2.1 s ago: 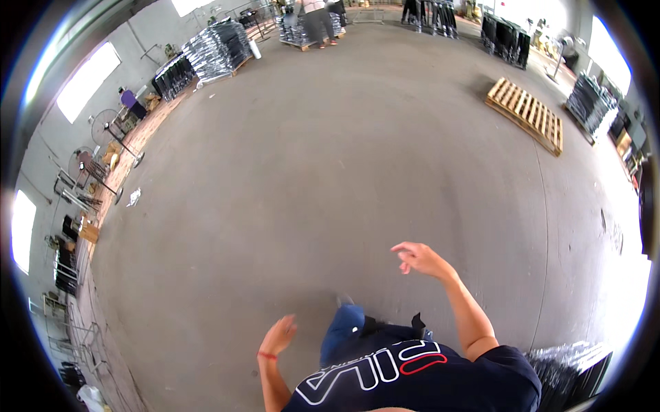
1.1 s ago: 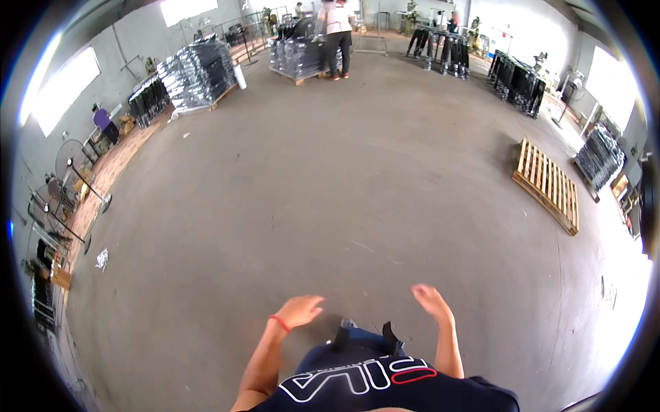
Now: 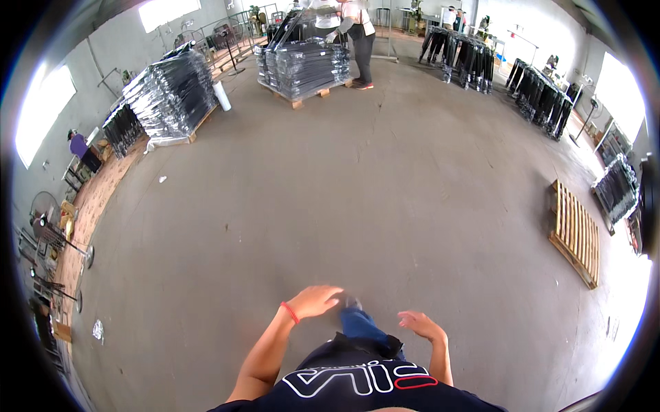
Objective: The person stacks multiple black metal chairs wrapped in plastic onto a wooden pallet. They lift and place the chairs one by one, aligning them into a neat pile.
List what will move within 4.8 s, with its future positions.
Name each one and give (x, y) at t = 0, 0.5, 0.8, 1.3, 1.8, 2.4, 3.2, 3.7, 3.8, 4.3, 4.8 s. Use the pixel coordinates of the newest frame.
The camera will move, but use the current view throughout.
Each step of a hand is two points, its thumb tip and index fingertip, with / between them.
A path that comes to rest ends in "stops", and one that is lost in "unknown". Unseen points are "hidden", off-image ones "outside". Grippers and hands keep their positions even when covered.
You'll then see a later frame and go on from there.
left hand: (336, 302)/(339, 291) (268, 227)/(270, 224) (259, 154)/(261, 152) (254, 111)/(256, 111) (231, 108)/(232, 109) (239, 70)/(242, 70) (229, 71)/(230, 72) (251, 46)/(252, 47) (254, 45)/(256, 45) (268, 56)/(269, 56) (270, 67)/(270, 69)
right hand: (404, 318)/(400, 311) (333, 175)/(330, 176) (303, 131)/(302, 134) (305, 98)/(304, 100) (256, 82)/(255, 84) (259, 76)/(261, 79) (253, 59)/(255, 61) (267, 50)/(269, 51) (272, 49)/(274, 50) (279, 65)/(280, 68) (277, 68)/(283, 72)

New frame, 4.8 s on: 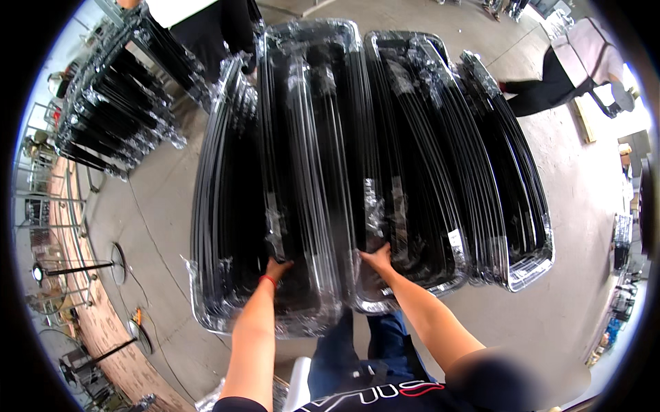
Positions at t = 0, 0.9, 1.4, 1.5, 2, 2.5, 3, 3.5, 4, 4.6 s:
plastic-wrapped bundle of black U-shaped metal frames: (318, 160) (310, 154) (317, 147) (315, 146) (314, 147) (314, 144) (316, 149) (324, 169) (331, 123) (468, 216)
left hand: (290, 263)/(277, 256) (292, 271)/(277, 264) (289, 264)/(276, 266) (285, 265)/(276, 269) (269, 246)/(279, 259) (275, 256)/(280, 258) (261, 240)/(269, 245) (257, 237)/(264, 244) (225, 207)/(235, 224) (178, 409)/(263, 336)
right hand: (356, 253)/(387, 241) (355, 259)/(384, 244) (363, 258)/(388, 244) (363, 256)/(388, 242) (364, 255)/(388, 242) (362, 257)/(385, 244) (360, 245)/(384, 234) (389, 228)/(418, 217) (414, 221)/(414, 227) (464, 352)/(451, 333)

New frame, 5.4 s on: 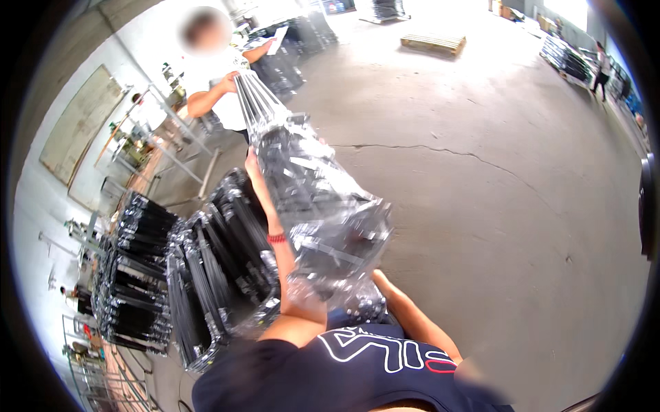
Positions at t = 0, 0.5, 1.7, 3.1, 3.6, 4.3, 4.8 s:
plastic-wrapped bundle of black U-shaped metal frames: (304, 191) (469, 100) (571, 73) (592, 62) (590, 55) (587, 48) (584, 44)
left hand: (264, 189)/(282, 164) (472, 70)/(489, 67) (577, 61)/(584, 66) (593, 54)/(595, 57) (591, 48)/(593, 50) (585, 39)/(586, 41) (584, 36)/(585, 40)
right hand: (356, 270)/(345, 278) (492, 172)/(482, 180) (588, 118)/(583, 122) (601, 84)/(599, 87) (597, 72)/(595, 73) (592, 61)/(591, 63) (590, 56)/(589, 58)

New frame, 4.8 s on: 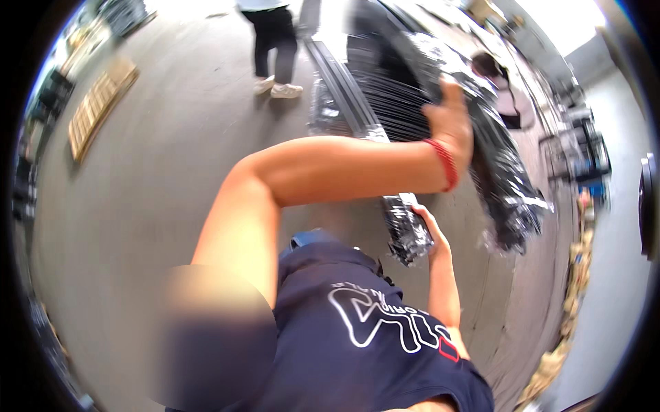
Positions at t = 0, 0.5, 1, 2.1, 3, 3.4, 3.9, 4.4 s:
plastic-wrapped bundle of black U-shaped metal frames: (412, 118) (411, 86) (461, 48) (426, 48) (394, 47) (394, 49) (388, 68) (380, 81)
left hand: (442, 64)/(442, 93) (398, 25)/(415, 40) (434, 1)/(438, 16) (449, 3)/(450, 26) (375, 7)/(369, 17) (354, 22)/(354, 25) (346, 47)/(347, 49) (338, 65)/(343, 66)
right hand: (415, 197)/(400, 201) (430, 151)/(412, 154) (448, 94)/(435, 99) (438, 92)/(428, 92) (383, 70)/(384, 86) (359, 62)/(366, 83) (351, 75)/(357, 94) (344, 85)/(347, 100)

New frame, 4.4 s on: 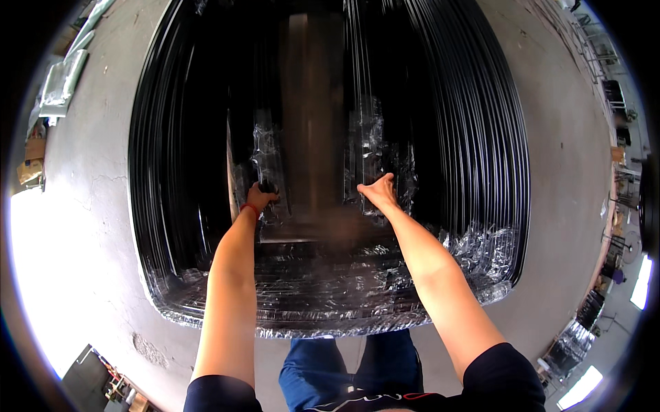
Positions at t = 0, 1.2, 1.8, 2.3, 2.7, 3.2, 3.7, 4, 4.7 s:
plastic-wrapped bundle of black U-shaped metal frames: (315, 108) (316, 119) (313, 91) stops
left hand: (275, 197)/(267, 184) (273, 201)/(253, 187) (279, 312)/(276, 297) (368, 388)/(365, 375) (330, 374)/(327, 363) unknown
right hand: (362, 188)/(389, 178) (352, 192)/(379, 180) (473, 312)/(460, 307) (509, 328)/(502, 325) (492, 372)/(484, 367) unknown

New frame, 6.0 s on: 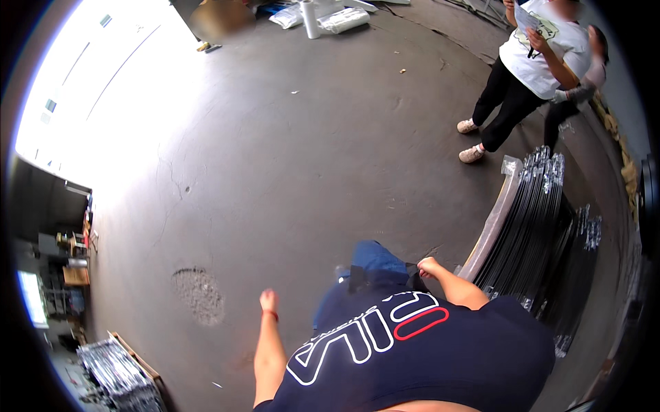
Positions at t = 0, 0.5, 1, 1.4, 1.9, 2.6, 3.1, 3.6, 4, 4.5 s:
left hand: (272, 291)/(274, 290) (256, 142)/(260, 143) (224, 104)/(228, 105) (245, 39)/(249, 41) (286, 11)/(290, 14) (294, 5)/(297, 6) (289, 3)/(293, 3) (292, 1)/(295, 1) (288, 2)/(291, 2) (300, 5)/(303, 8)
right hand: (419, 266)/(416, 268) (378, 211)/(381, 211) (287, 64)/(285, 67) (303, 45)/(301, 48) (316, 12)/(315, 13) (312, 7)/(311, 8) (311, 2)/(310, 3) (313, 1)/(310, 2) (312, 1)/(310, 3) outside/(324, 2)

